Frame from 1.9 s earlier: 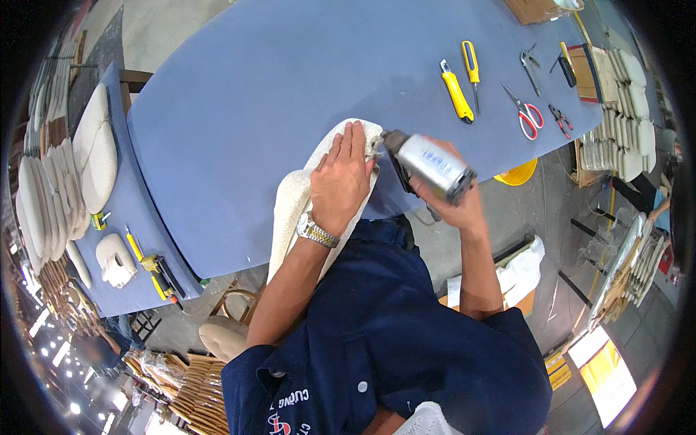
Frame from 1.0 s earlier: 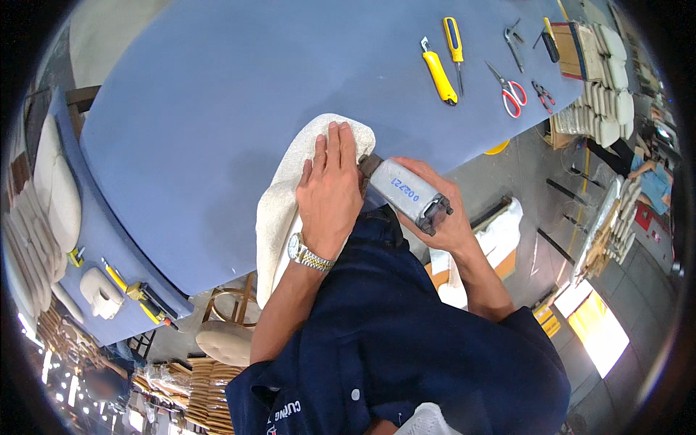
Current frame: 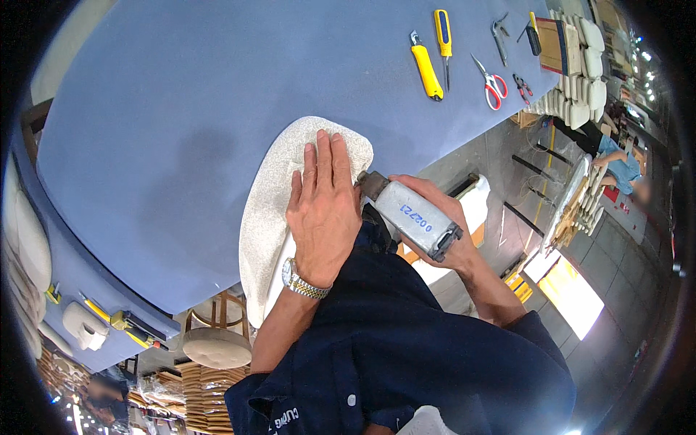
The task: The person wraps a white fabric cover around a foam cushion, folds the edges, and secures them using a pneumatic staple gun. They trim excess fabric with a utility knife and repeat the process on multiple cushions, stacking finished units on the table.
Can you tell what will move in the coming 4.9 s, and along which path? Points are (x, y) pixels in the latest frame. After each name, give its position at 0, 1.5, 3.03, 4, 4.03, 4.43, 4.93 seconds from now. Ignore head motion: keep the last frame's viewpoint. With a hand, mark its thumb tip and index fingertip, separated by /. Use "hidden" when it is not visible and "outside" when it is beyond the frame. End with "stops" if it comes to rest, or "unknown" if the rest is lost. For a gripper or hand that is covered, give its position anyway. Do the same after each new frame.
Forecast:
cushion with white fabric cover: (281, 207) (276, 210) (274, 221) (281, 228) (278, 234) (280, 233) (307, 226)
silver pneumatic staple gun: (411, 215) (403, 213) (402, 202) (414, 190) (414, 184) (423, 170) (423, 170)
left hand: (351, 189)/(335, 137) (333, 184)/(325, 133) (335, 182)/(321, 134) (343, 177)/(323, 133) (346, 178)/(321, 136) (347, 171)/(316, 131) (340, 167)/(307, 129)
right hand: (398, 234)/(395, 177) (390, 236)/(386, 173) (391, 214)/(392, 166) (398, 199)/(401, 158) (399, 192)/(404, 153) (361, 160)/(367, 148) (337, 155)/(335, 151)

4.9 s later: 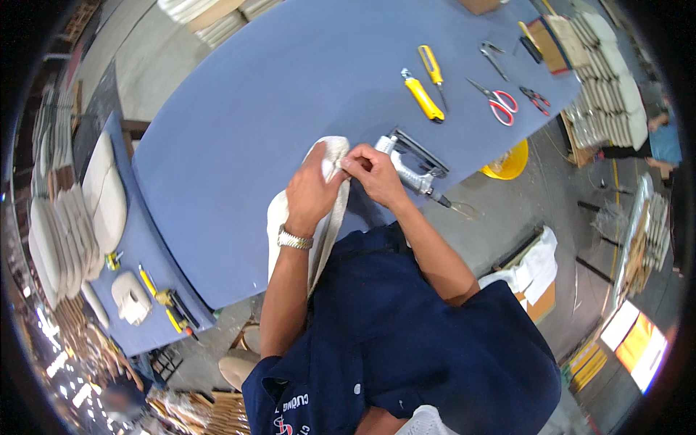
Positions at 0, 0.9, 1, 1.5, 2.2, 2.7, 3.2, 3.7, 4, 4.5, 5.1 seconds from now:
cushion with white fabric cover: (321, 220) (312, 232) (309, 232) (309, 227) (316, 234) (322, 229) (324, 232) (326, 231) (324, 230) (327, 231) (330, 234)
yellow utility knife: (423, 98) (311, 151) (305, 155) (271, 166) (313, 173) (318, 167) (317, 174) (314, 180) (314, 180) (315, 178) (324, 174)
left hand: (346, 172)/(322, 144) (302, 144)/(303, 123) (298, 144)/(296, 120) (284, 168)/(269, 143) (315, 184)/(306, 157) (318, 181)/(307, 154) (319, 191)/(306, 165) (318, 196)/(304, 164) (317, 195)/(304, 162) (319, 196)/(303, 166) (325, 189)/(314, 165)
right hand: (344, 163)/(347, 163) (321, 148)/(309, 140) (314, 150)/(303, 145) (328, 159)/(350, 160) (336, 154)/(337, 160) (334, 151)/(336, 157) (336, 148)/(339, 156) (340, 161)/(341, 165) (341, 160)/(343, 164) (341, 161)/(343, 165) (347, 157)/(350, 162)

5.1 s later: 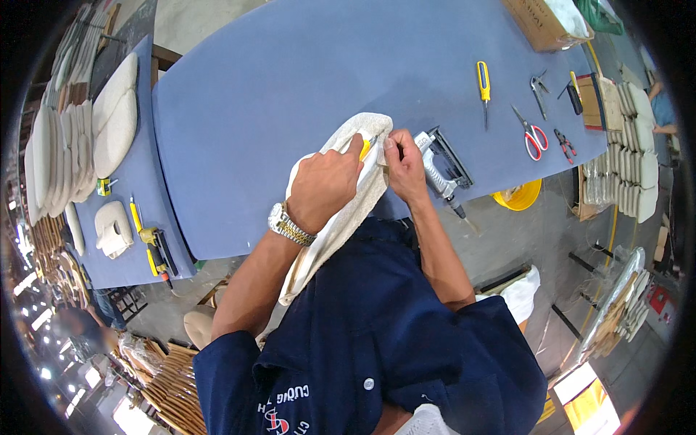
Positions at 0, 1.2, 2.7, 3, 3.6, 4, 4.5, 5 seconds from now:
cushion with white fabric cover: (348, 212) (323, 185) (330, 183) (331, 185) (338, 181) (337, 182) (346, 182) (333, 193)
yellow utility knife: (364, 150) (365, 167) (365, 179) (356, 179) (366, 176) (368, 172) (369, 169) (338, 181)
left hand: (360, 165)/(355, 138) (364, 180)/(354, 146) (367, 192)/(360, 155) (362, 188)/(353, 154) (369, 190)/(368, 153) (370, 189)/(365, 153) (367, 189)/(365, 156) (347, 190)/(338, 155)
right hand: (386, 141)/(387, 147) (391, 152)/(394, 150) (396, 169)/(400, 168) (397, 168)/(400, 165) (395, 172)/(398, 172) (392, 170)/(395, 171) (393, 165)/(396, 166) (426, 177)/(427, 175)

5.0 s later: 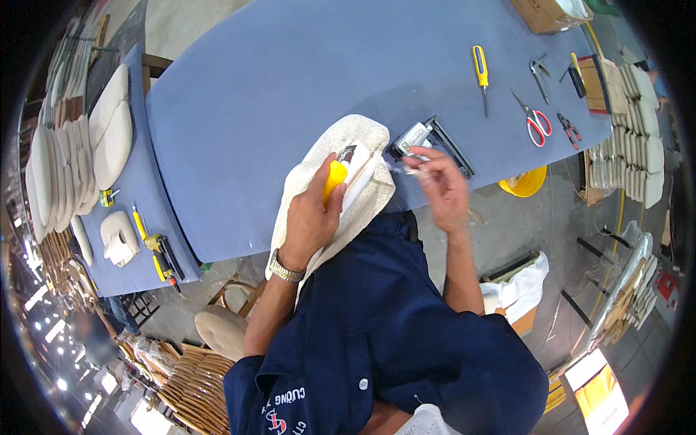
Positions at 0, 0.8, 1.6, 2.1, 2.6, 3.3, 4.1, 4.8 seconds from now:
cushion with white fabric cover: (326, 194) (333, 183) (325, 193) (304, 174) (287, 173) (294, 175) (298, 189) (290, 197)
yellow utility knife: (335, 178) (383, 166) (469, 132) stops
left hand: (342, 188)/(331, 154) (385, 189)/(382, 144) (392, 191)/(375, 168) (299, 134)/(289, 142) (290, 115)/(279, 112) (289, 107)/(288, 122) (329, 132)/(328, 126) (238, 271)/(245, 250)
right hand: (424, 171)/(424, 169) (435, 175)/(415, 159) (394, 151)/(391, 133) (320, 105)/(313, 95) (308, 88)/(296, 94) (318, 115)/(310, 100) (348, 129)/(345, 110) (338, 109)/(332, 115)

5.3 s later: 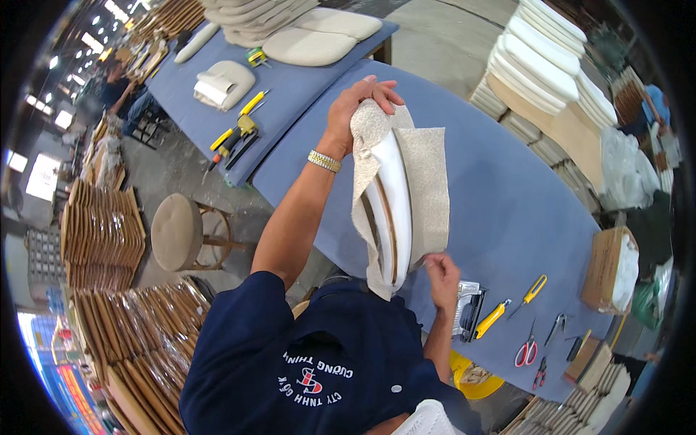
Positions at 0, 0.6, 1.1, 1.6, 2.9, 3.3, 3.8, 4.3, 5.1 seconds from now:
cushion with white fabric cover: (394, 196) (437, 212) (441, 232) (417, 194) (411, 211) (412, 208) (404, 201) (401, 186) (396, 194)
left hand: (369, 78)/(387, 113) (456, 114)/(454, 125) (493, 223)/(476, 181) (400, 196)/(389, 162) (373, 242)/(380, 211) (366, 241)/(372, 208) (358, 232)/(360, 201) (354, 217)/(359, 194) (354, 228)/(353, 199)
right hand: (429, 263)/(428, 256) (466, 198)/(466, 204) (506, 216)/(510, 220) (419, 186)/(428, 184) (375, 228)/(380, 232) (379, 221)/(380, 230) (368, 219)/(374, 220) (359, 202)/(367, 203) (363, 213)/(371, 216)

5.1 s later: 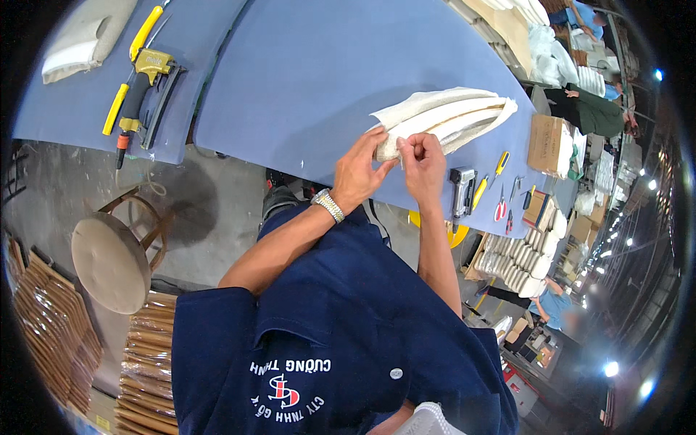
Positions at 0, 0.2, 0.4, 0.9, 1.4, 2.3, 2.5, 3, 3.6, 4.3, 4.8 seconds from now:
cushion with white fabric cover: (442, 120) (440, 117) (440, 117) (447, 116) (448, 120) (445, 131) (446, 130) (443, 132) (441, 135) (434, 141) (446, 137)
silver pneumatic staple gun: (462, 194) (462, 194) (462, 194) (462, 194) (459, 186) (452, 202) (435, 190) (429, 194) (428, 199) (416, 216) (427, 200)
left hand: (392, 159)/(386, 127) (398, 161)/(393, 130) (396, 158)/(393, 130) (390, 152)/(394, 125) (383, 147)/(388, 121) (390, 167)/(401, 139) (391, 167)/(403, 139) (390, 168)/(402, 142) (388, 176)/(402, 148) (376, 186)/(399, 158) (387, 167)/(398, 140)
right hand: (399, 141)/(408, 142) (406, 141)/(411, 146) (403, 141)/(409, 147) (408, 134)/(407, 136) (458, 185)/(470, 181) (439, 207)/(458, 176) (427, 202)/(437, 166) (420, 207)/(430, 170) (420, 210)/(428, 174) (408, 219)/(420, 183) (415, 206)/(429, 175)

